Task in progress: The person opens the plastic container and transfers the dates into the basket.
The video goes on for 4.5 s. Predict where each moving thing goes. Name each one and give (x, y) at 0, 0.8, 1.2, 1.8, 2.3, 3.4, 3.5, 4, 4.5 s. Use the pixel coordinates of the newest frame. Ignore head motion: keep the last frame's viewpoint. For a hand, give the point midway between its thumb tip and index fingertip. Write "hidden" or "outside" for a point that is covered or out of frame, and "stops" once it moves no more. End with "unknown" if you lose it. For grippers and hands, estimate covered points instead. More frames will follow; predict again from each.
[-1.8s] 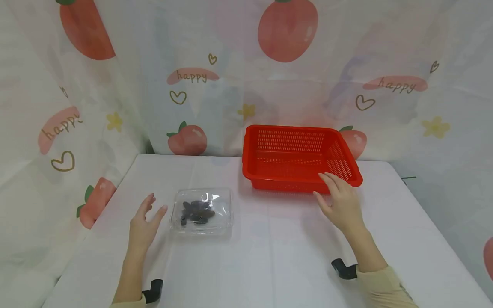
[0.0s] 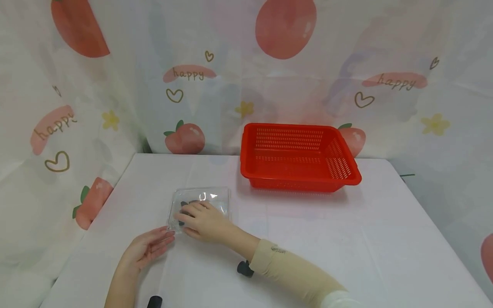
right hand: (190, 222) (181, 231) (181, 233) (180, 233) (179, 232) (180, 220) (180, 221) (180, 208) (186, 185)

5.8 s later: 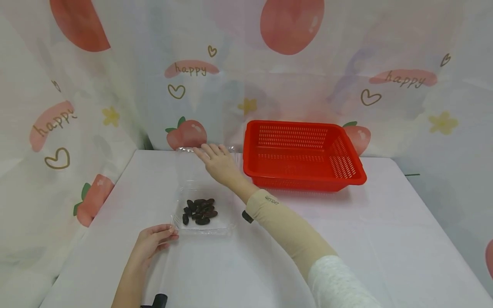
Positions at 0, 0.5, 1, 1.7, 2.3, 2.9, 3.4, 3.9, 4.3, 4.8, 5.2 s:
dark brown date: (212, 215) (212, 215) (212, 215) (212, 215) (212, 215) (212, 215) (212, 215) (211, 214) (211, 214) (206, 209) (208, 200)
left hand: (185, 227) (184, 227) (184, 226) (183, 224) (183, 210) stops
right hand: (209, 156) (215, 158) (218, 162) (216, 162) (218, 185) (219, 208) (221, 212) (222, 212) (222, 212) (217, 206) (223, 198)

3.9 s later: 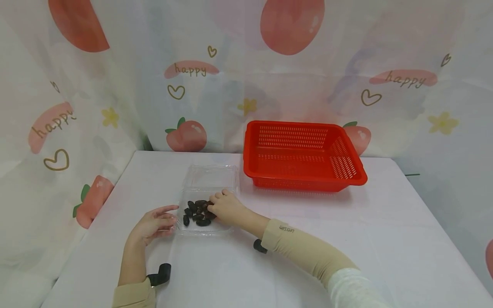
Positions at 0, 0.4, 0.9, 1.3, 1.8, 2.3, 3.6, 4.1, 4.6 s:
dark brown date: (212, 215) (212, 215) (206, 210) (208, 201) (232, 174) (254, 157) (263, 160) (265, 170) (265, 170)
right hand: (222, 213) (222, 213) (218, 207) (223, 199) (245, 174) (266, 159) (275, 162) (274, 158) (260, 150)

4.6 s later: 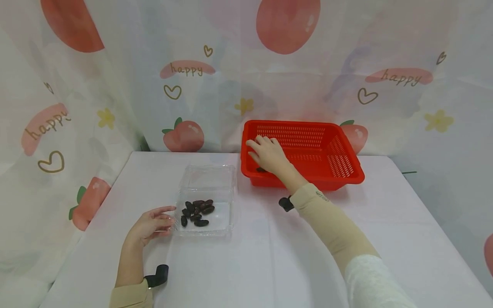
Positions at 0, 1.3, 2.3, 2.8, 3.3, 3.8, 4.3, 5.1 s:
dark brown date: (208, 210) (208, 210) (208, 210) (206, 210) (206, 211) (202, 203) (211, 189) (250, 160)
right hand: (257, 150) (215, 205) (216, 204) (221, 206) (220, 206) (216, 200) (227, 188) (263, 161)

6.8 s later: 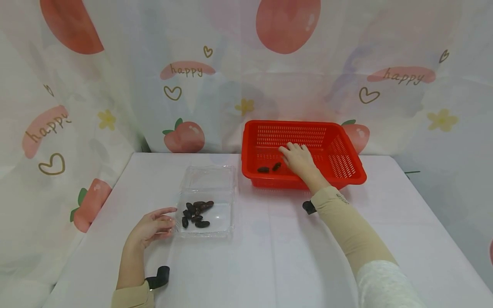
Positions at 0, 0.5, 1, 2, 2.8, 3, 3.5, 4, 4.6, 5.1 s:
dark brown date: (203, 224) (203, 224) (203, 224) (203, 224) (203, 224) (202, 223) (201, 222) (196, 215) (209, 194) (233, 178)
right hand: (290, 156) (289, 151) (264, 150) (217, 207) (212, 222) (212, 223) (213, 220) (210, 213) (224, 193) (247, 177)

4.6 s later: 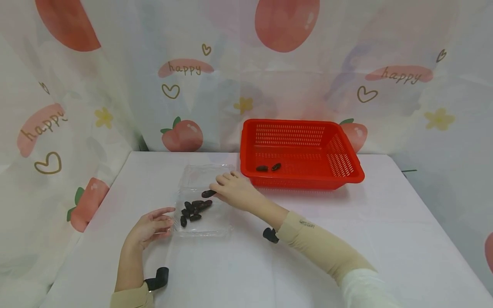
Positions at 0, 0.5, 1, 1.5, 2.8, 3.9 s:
dark brown date: (208, 193) (231, 176) (258, 163) (278, 155) (292, 159) (283, 171)
right hand: (223, 192) (246, 176) (271, 165) (290, 156) (299, 157) (299, 148)

